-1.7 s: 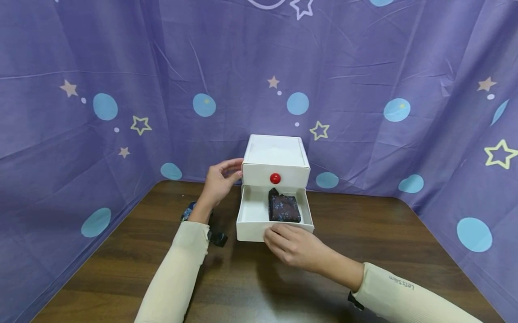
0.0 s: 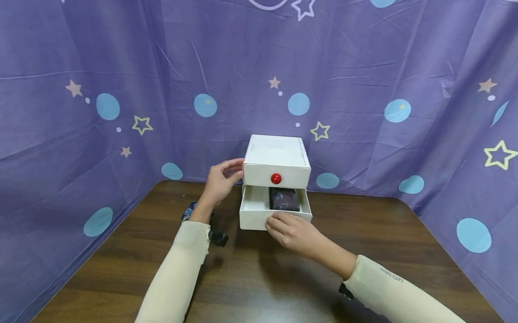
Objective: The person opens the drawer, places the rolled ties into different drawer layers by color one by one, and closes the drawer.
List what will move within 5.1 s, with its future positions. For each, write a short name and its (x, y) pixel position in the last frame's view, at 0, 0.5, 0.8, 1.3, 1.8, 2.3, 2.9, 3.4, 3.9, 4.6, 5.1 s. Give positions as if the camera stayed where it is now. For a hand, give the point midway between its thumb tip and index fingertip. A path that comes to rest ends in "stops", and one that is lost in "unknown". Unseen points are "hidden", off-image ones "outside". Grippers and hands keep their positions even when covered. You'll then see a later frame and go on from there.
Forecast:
white drawer with red knob: (275, 214) (275, 211) (275, 210) (275, 208) (274, 205) (274, 203) (274, 202) (274, 200) stops
right hand: (264, 225) (263, 222) (263, 221) (264, 219) (263, 214) (263, 213) (264, 210) (263, 207) (264, 205) (264, 202) (264, 200)

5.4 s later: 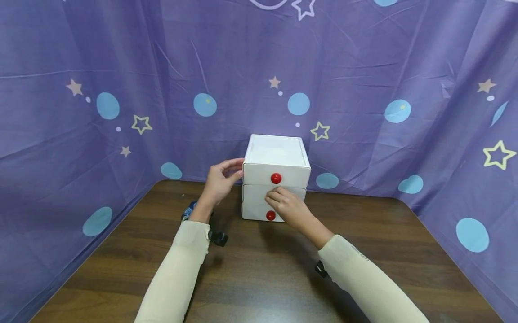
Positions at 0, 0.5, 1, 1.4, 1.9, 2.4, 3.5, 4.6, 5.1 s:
left hand: (238, 165) (238, 166) (238, 166) (238, 166) (238, 166) (238, 166) (236, 171) (265, 219) (269, 223)
right hand: (263, 200) (264, 200) (264, 198) (276, 178) (301, 161) (303, 171) stops

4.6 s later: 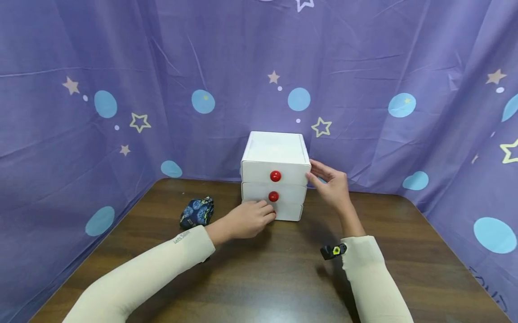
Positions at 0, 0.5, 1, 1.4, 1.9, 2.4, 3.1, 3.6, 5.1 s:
white drawer with red knob: (272, 211) (272, 211) (272, 211) (272, 212) (272, 212) (272, 213) (272, 215) (272, 217) (272, 222)
left hand: (265, 217) (269, 221) (270, 219) (270, 218) (270, 219) (270, 219) (269, 224) (269, 228) (269, 237)

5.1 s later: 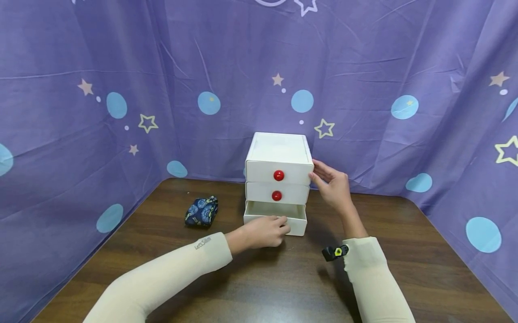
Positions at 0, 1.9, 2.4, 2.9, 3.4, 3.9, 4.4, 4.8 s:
white drawer with red knob: (275, 220) (275, 225) (275, 227) (275, 229) (275, 230) (275, 232) stops
left hand: (272, 236) (272, 244) (272, 247) (272, 249) (272, 253) (272, 255) (272, 258) (272, 261)

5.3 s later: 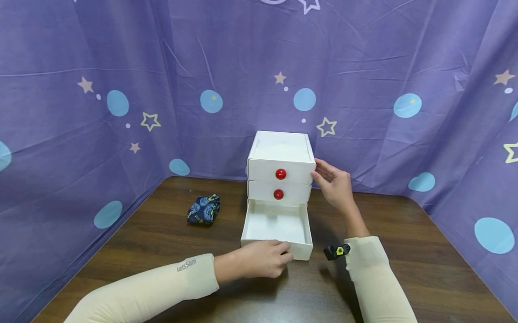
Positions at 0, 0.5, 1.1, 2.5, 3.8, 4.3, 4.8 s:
left hand: (274, 262) (275, 267) (276, 270) (253, 229) (197, 215) (199, 214) (203, 213)

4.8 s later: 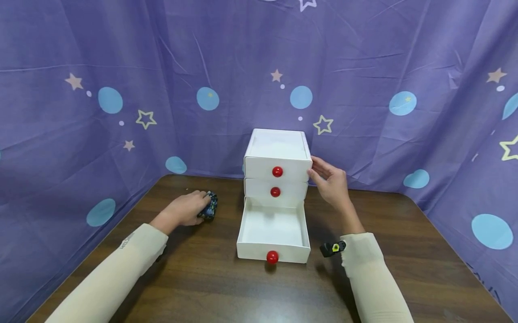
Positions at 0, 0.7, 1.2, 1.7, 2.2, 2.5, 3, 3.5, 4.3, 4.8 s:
rolled blue patterned tie: (205, 205) (208, 199) (211, 190) (220, 187) (234, 192) (246, 196) (263, 204) (273, 212) (274, 217) (274, 220)
left hand: (199, 212) (202, 202) (203, 192) (209, 191) (222, 197) (233, 201) (250, 208) (262, 216) (266, 220) (268, 227)

